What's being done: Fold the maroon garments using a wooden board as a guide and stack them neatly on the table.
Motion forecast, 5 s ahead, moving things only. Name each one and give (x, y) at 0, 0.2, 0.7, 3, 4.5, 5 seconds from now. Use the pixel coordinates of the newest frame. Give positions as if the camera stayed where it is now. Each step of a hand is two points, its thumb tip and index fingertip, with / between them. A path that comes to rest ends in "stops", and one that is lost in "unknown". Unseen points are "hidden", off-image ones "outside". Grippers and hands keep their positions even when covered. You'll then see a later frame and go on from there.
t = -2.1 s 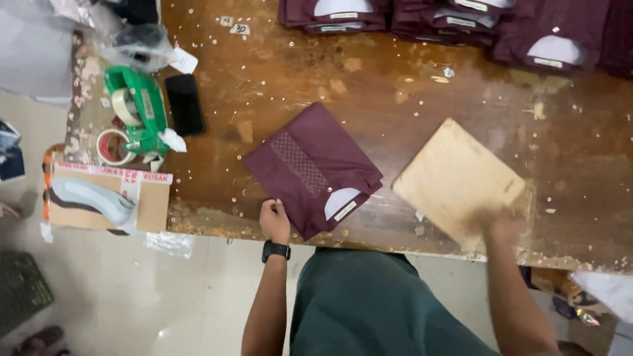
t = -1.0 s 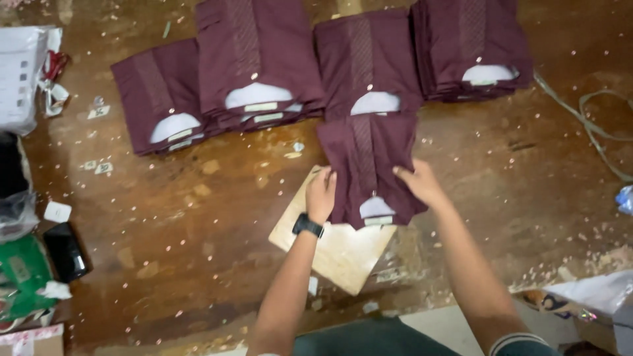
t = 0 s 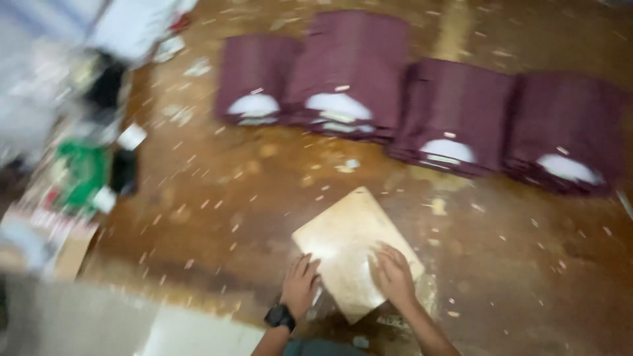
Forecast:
square wooden board: (356, 252) (356, 252) (356, 252) (356, 252) hidden (426, 259)
maroon shirt with patterned placket: hidden hidden outside outside (281, 226) (279, 239)
left hand: (319, 273)/(320, 259) (252, 339)/(249, 325) outside (204, 336)/(213, 325) (221, 216)/(217, 198) (289, 273)/(294, 255)
right hand: (376, 261)/(374, 249) (318, 289)/(312, 281) outside (456, 269)/(446, 252) (401, 237)/(407, 229) (434, 253)/(437, 256)

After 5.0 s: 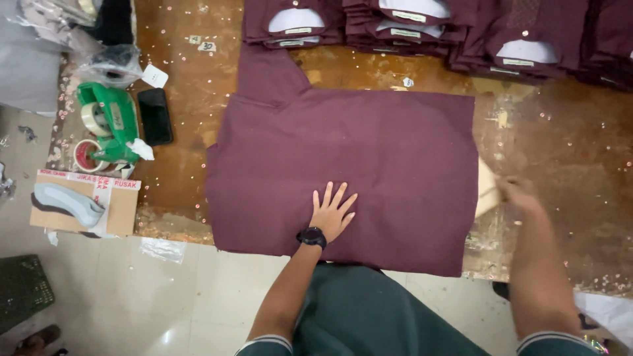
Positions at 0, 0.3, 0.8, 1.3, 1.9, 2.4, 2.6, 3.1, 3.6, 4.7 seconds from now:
square wooden board: (483, 188) (420, 176) (319, 157) (258, 173) (253, 163) stops
maroon shirt with patterned placket: (341, 178) (341, 178) (341, 178) (341, 178) (345, 165) (351, 176) (351, 154) (349, 164) stops
left hand: (354, 212)/(356, 193) (346, 219)/(350, 200) (203, 203)/(212, 195) (200, 205)/(194, 200) (248, 255)/(246, 245) (221, 222)/(211, 209) (228, 166)/(223, 156) (294, 195)/(298, 178) (247, 82)/(238, 86) (292, 149)/(291, 133)

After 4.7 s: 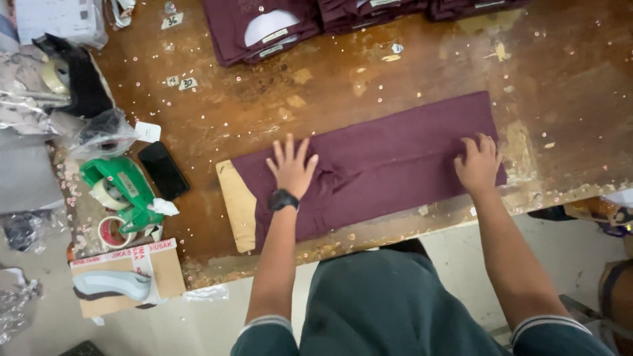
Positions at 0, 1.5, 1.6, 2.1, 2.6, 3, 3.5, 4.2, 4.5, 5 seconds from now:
square wooden board: (238, 206) (238, 206) (238, 206) (238, 206) (238, 206) (228, 203) (353, 212) (367, 203) (364, 206) (387, 197)
maroon shirt with patterned placket: (368, 166) (340, 174) (339, 172) (311, 182) (280, 201) (280, 198) (296, 196) (305, 188) stops
left hand: (314, 158)/(305, 143) (399, 203)/(378, 206) (409, 202)/(391, 200) (382, 207)/(382, 199) (267, 244)/(273, 242) (245, 245)/(246, 250) (323, 256)/(320, 251) (328, 240)/(317, 242) (315, 243)/(308, 245) (303, 235)/(304, 236)
right hand: (460, 157)/(465, 140) (415, 138)/(402, 136) (434, 141)/(416, 143) (365, 168)/(366, 161) (223, 194)/(213, 187) (258, 157)/(258, 146) (345, 154)/(331, 158) (350, 157)/(350, 150) (374, 167)/(376, 163) (416, 213)/(416, 219)

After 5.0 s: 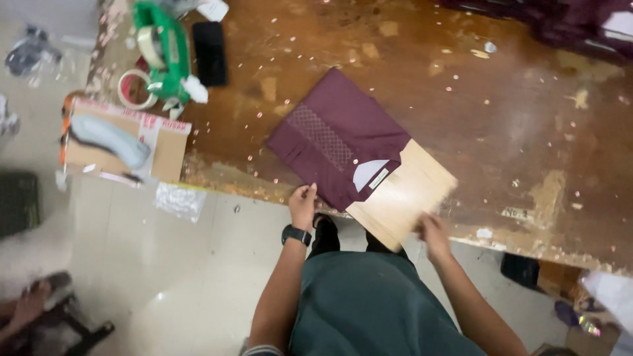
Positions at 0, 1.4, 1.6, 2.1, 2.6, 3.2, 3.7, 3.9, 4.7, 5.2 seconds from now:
square wooden board: (401, 194) (500, 102) stops
maroon shirt with patterned placket: (338, 140) (319, 130) (301, 95) outside outside stops
maroon shirt with patterned placket: hidden hidden hidden hidden hidden hidden outside outside outside (302, 274)
left hand: (314, 185)/(312, 188) (276, 149)/(273, 148) (254, 104)/(253, 102) outside outside (305, 198)/(298, 177) outside outside outside outside
right hand: (424, 219)/(420, 224) (362, 130)/(364, 96) (341, 103)/(331, 82) outside (304, 39)/(307, 9) (311, 177)/(306, 169) (294, 315)/(286, 314) outside outside (410, 265)/(398, 252)

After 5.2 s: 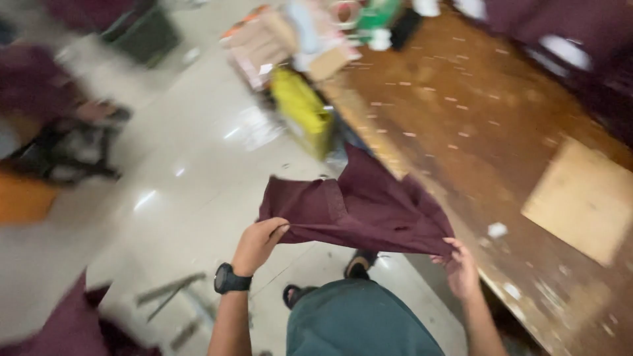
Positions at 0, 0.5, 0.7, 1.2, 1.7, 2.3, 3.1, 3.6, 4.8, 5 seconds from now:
square wooden board: (582, 201) (582, 201) (582, 201) (582, 201) (582, 201) (582, 201) outside outside (400, 109) (400, 109)
maroon shirt with patterned placket: (351, 210) (453, 273) (536, 310) (499, 156) (464, 164) (464, 164) (464, 164) (464, 164) (464, 164) (477, 162)
left hand: (285, 229)/(288, 228) (456, 226)/(453, 227) (463, 210)/(459, 213) (374, 126)/(369, 117) (445, 92)/(452, 78) (460, 105)/(460, 88) (527, 184)/(545, 170) (381, 110)/(382, 95) (338, 133)/(335, 128) (353, 159)/(351, 148)
right hand: (447, 254)/(441, 239) outside outside (488, 87)/(512, 69) (526, 195)/(548, 199) (605, 282)/(614, 291) outside outside (465, 278)/(453, 278) (475, 251)/(463, 240)

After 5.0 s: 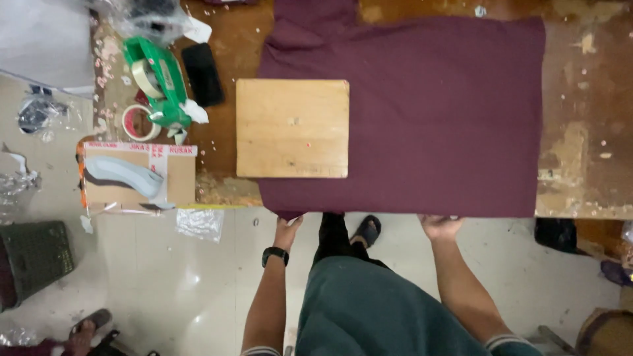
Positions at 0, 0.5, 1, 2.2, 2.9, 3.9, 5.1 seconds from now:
maroon shirt with patterned placket: (401, 117) (417, 112) (410, 102) (402, 99) (403, 122) (395, 128) (350, 127)
left hand: (301, 219)/(290, 207) (280, 164)/(265, 157) (330, 141)/(326, 122) (286, 80)/(267, 85) (363, 113)/(360, 100) (525, 176)/(523, 169) (421, 171)/(415, 161)
right hand: (468, 208)/(449, 198) (541, 193)/(541, 190) (417, 175)/(425, 157) (522, 82)/(532, 70) (492, 149)/(501, 119) (519, 94)/(522, 82) (428, 122)/(428, 119)

